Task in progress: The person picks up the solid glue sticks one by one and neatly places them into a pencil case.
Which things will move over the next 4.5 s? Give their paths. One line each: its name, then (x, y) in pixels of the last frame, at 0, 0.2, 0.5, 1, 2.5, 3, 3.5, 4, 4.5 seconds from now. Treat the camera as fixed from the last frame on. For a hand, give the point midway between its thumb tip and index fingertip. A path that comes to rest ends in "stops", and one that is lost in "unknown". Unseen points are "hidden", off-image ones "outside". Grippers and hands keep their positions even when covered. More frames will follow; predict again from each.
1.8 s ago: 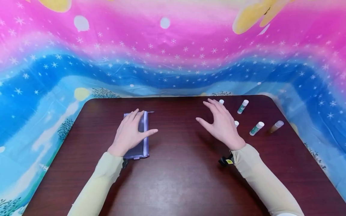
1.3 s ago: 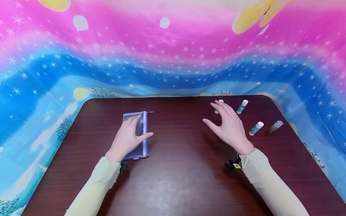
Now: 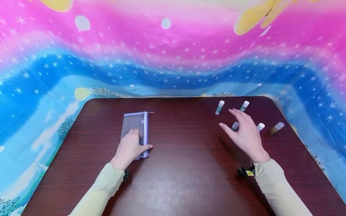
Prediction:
purple mesh pencil case: (135, 135) (135, 135) (133, 134) (132, 131) (150, 120) (152, 122) (156, 123) stops
white and green glue stick: (234, 128) (234, 128) (234, 128) (234, 128) (234, 128) (234, 128) (233, 128) (232, 128) (228, 123)
left hand: (147, 143) (146, 143) (142, 143) (139, 141) (154, 125) (156, 125) (159, 127) stops
right hand: (228, 118) (228, 118) (229, 119) (231, 120) (233, 123) (233, 129) (235, 130) (234, 130) (230, 125)

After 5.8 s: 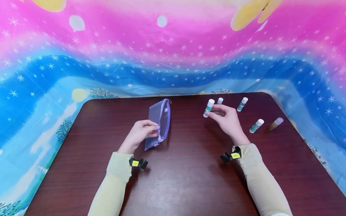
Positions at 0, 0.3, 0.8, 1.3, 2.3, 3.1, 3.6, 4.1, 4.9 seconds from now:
white and green glue stick: (209, 108) (204, 109) (195, 112) (188, 112) (175, 111) (173, 113) (174, 114) (153, 118) (154, 119)
right hand: (210, 110) (206, 111) (198, 113) (190, 114) (177, 110) (175, 113) (175, 114) (176, 113) (181, 109)

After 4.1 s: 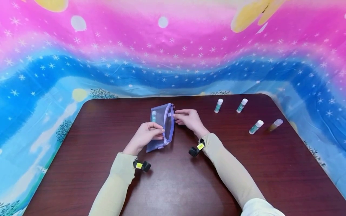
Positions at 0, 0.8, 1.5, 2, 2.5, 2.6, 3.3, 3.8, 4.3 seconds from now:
right hand: (176, 113) (181, 109) (189, 108) (196, 106) (205, 105) (207, 104) (218, 104) (227, 106) (237, 105)

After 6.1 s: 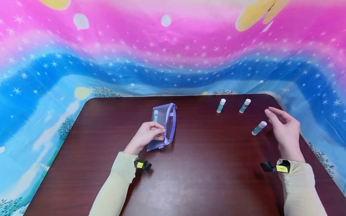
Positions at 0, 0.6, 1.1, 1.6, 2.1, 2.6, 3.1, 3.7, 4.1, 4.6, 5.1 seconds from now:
right hand: (272, 110) (270, 117) (265, 122) (262, 127) (262, 127) (261, 129) (261, 130) (261, 129) (262, 129) (259, 127) (258, 126)

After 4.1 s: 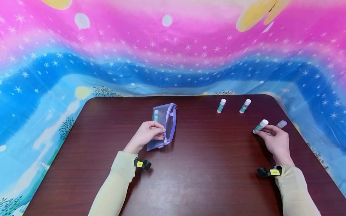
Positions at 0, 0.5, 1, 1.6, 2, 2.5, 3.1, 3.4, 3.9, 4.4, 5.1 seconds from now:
white and green glue stick: (260, 126) (259, 125) (257, 124) (253, 122) (252, 121) (249, 120) (246, 120) (245, 120) (242, 119) (238, 118) (233, 117)
right hand: (262, 129) (260, 128) (258, 126) (255, 124) (253, 124) (251, 123) (248, 123) (246, 123) (244, 122) (240, 121) (235, 120)

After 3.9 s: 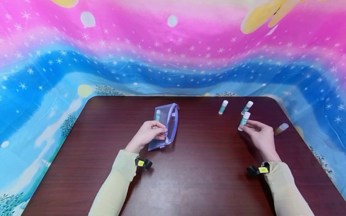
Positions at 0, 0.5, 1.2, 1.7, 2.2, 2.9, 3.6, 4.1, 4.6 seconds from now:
white and green glue stick: (244, 121) (241, 120) (235, 119) (230, 118) (227, 115) (221, 113) (212, 107) (202, 104) (193, 105)
right hand: (246, 124) (243, 123) (237, 121) (232, 120) (229, 117) (223, 115) (214, 109) (203, 107) (194, 107)

